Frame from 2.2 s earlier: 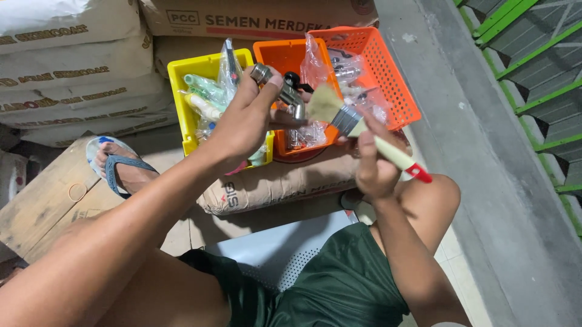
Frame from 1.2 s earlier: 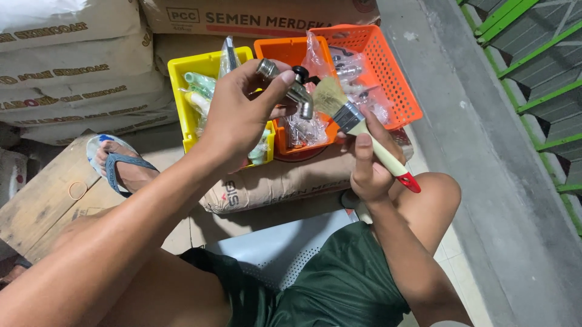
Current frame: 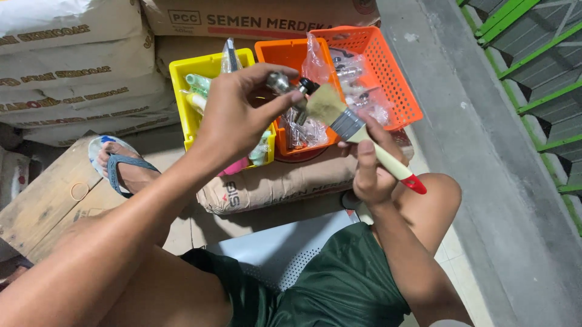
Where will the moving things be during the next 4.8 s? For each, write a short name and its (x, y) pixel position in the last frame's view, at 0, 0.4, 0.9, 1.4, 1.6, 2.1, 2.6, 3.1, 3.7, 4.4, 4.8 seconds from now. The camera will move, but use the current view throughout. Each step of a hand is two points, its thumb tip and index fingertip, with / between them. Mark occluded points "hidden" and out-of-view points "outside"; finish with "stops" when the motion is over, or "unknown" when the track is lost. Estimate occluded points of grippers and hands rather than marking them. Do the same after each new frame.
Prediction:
metal faucet with black lever: (293, 94) (288, 84) (310, 127) (317, 141) (324, 143) (322, 144) (312, 117) (298, 117) (297, 119) (287, 95) (298, 122)
paintbrush with red-tipped cream handle: (365, 140) (373, 127) (357, 125) (345, 129) (352, 135) (377, 136) (396, 118) (372, 132) (382, 132) (376, 125) (371, 126)
left hand: (302, 98)/(300, 79) (291, 85)/(289, 71) (304, 151)/(328, 122) (317, 161)/(330, 141) (322, 152)/(341, 135) (324, 145)/(307, 151) (301, 123)/(285, 121) (292, 117)/(284, 114) (293, 122)/(289, 117) (298, 90)/(299, 98) (296, 134)/(296, 117)
right hand: (366, 141)/(362, 114) (370, 121)/(368, 100) (350, 124)/(346, 100) (345, 127)/(333, 106) (345, 127)/(329, 117) (375, 126)/(367, 114) (411, 124)/(405, 91) (378, 126)/(361, 100) (384, 124)/(368, 107) (391, 124)/(373, 97) (383, 130)/(370, 104)

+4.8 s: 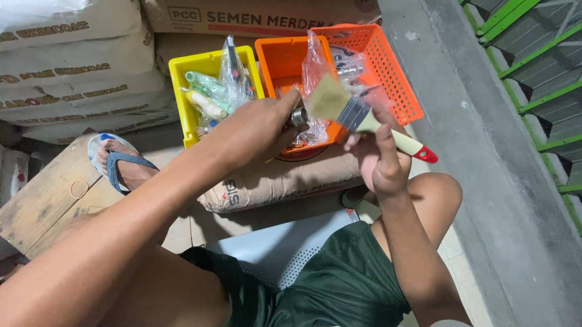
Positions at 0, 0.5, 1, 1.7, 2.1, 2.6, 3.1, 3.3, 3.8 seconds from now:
metal faucet with black lever: (296, 118) (297, 126) (279, 105) (278, 108) (284, 111) (290, 88) (284, 86) (282, 79) (286, 83)
paintbrush with red-tipped cream handle: (371, 123) (365, 129) (343, 140) (349, 140) (345, 151) (348, 145) (351, 131) (357, 121) (359, 128)
left hand: (295, 130)/(294, 113) (290, 141)/(293, 119) (292, 93)/(301, 104) (289, 92)/(293, 100) (300, 88)/(302, 100) (302, 66)/(280, 94) (301, 90)/(295, 86) (296, 75)/(293, 78) (299, 84)/(298, 84)
right hand: (382, 126)/(369, 100) (369, 130)/(354, 105) (351, 137)/(331, 118) (353, 139)/(332, 117) (341, 147)/(322, 131) (342, 148)/(346, 119) (359, 131)/(351, 111) (358, 121)/(357, 100) (359, 123)/(353, 104)

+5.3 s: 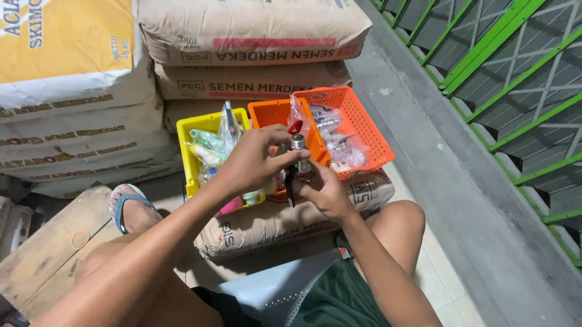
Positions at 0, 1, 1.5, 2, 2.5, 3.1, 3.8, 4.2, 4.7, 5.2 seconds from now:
metal faucet with black lever: (297, 161) (299, 177) (308, 167) (304, 164) (307, 159) (302, 165) (299, 166) (302, 164) (318, 162) (331, 150)
paintbrush with red-tipped cream handle: (296, 150) (284, 141) (280, 132) (276, 141) (301, 166) (283, 138) (288, 148) (244, 101) (267, 124) (264, 120)
left hand: (302, 156)/(296, 156) (286, 150)/(293, 145) (279, 144)/(288, 131) (272, 146)/(284, 147) (294, 172)/(309, 172) (276, 147)/(288, 139) (284, 158)/(300, 146) (252, 106)/(252, 100) (275, 126)/(275, 120) (273, 129)/(267, 122)
right hand: (292, 187)/(291, 162) (314, 170)/(306, 161) (322, 158)/(316, 167) (315, 173)/(307, 167) (312, 172)/(304, 170) (315, 171)/(308, 167) (310, 170)/(304, 166) (312, 172)/(310, 167) (323, 170)/(327, 154) (331, 167)/(326, 158)

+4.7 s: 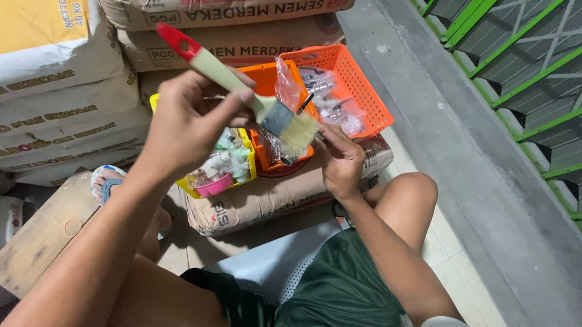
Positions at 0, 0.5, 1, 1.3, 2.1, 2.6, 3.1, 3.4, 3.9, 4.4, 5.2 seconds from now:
metal faucet with black lever: (307, 132) (321, 118) (296, 127) (294, 139) (304, 131) (295, 134) (300, 132) (292, 144) (284, 148) (285, 147) (296, 135)
paintbrush with red-tipped cream handle: (242, 92) (238, 87) (267, 117) (243, 88) (258, 110) (248, 99) (256, 106) (243, 94) (246, 100) (252, 97) (242, 86)
left hand: (251, 94)/(251, 86) (249, 97)/(242, 89) (275, 134)/(281, 118) (251, 100)/(253, 84) (273, 120)/(277, 108) (259, 108)/(266, 97) (266, 113)/(275, 108) (252, 100)/(263, 99) (259, 106)/(253, 119) (261, 108)/(263, 105) (254, 96)/(250, 96)
right hand: (314, 141)/(317, 123) (323, 136)/(316, 127) (314, 140)/(297, 142) (305, 141)/(303, 154) (304, 148)/(296, 158) (299, 152)/(302, 166) (305, 149)/(304, 162) (294, 161)/(285, 175) (291, 160)/(289, 158) (288, 160)/(291, 160) (299, 150)/(305, 160)

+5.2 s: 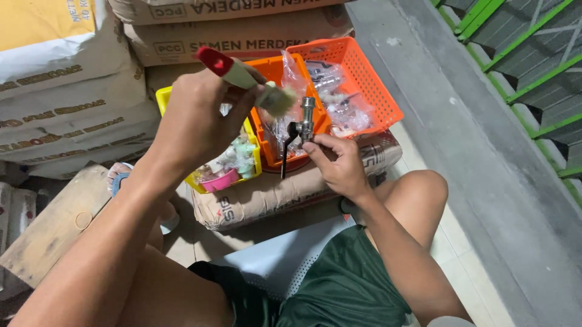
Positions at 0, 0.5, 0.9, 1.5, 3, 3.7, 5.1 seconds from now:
metal faucet with black lever: (303, 130) (299, 133) stops
paintbrush with red-tipped cream handle: (247, 79) (249, 82) (239, 81) (228, 71) (246, 96) (248, 93) (235, 90)
left hand: (260, 90)/(256, 89) (265, 93)/(257, 89) (254, 86)/(252, 83) (238, 88)/(237, 80) (246, 107)/(255, 97) (255, 102)/(255, 91) (246, 98)/(249, 103)
right hand: (306, 145)/(312, 156) (305, 147)/(308, 157) (300, 150)/(296, 148) (301, 149)/(300, 154) (299, 150)/(301, 164) (301, 150)/(316, 167) (301, 149)/(287, 149)

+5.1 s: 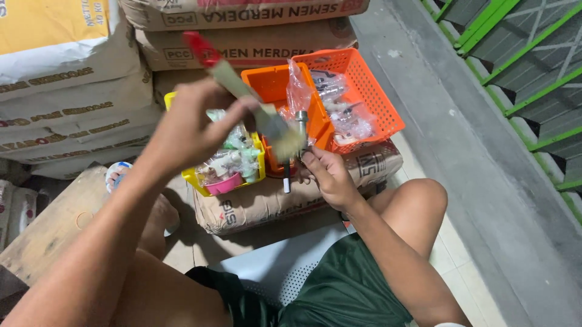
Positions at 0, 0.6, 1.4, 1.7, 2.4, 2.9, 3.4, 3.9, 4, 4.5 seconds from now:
metal faucet with black lever: (299, 141) (297, 138) (287, 146) (285, 140) (280, 123) (256, 106) (270, 135) (271, 142) (269, 144) (274, 123)
paintbrush with red-tipped cream handle: (246, 96) (260, 119) (267, 129) (294, 139) (295, 134) (326, 137) (334, 136) (345, 138) stops
left hand: (256, 104)/(258, 109) (263, 126)/(268, 123) (275, 121)/(273, 144) (303, 134)/(299, 154) (303, 121)/(302, 144) (269, 110)/(267, 87) (277, 105)/(277, 118) (284, 88)/(289, 120) (277, 103)/(288, 137) (276, 133)/(286, 115)
right hand: (306, 156)/(292, 155) (302, 136)/(296, 157) (289, 163)/(288, 169) (291, 167)/(286, 160) (309, 147)/(298, 144) (316, 143)/(321, 131) (322, 134)/(323, 120) (330, 132)/(327, 119) (328, 130)/(325, 118) (336, 137)/(328, 118)

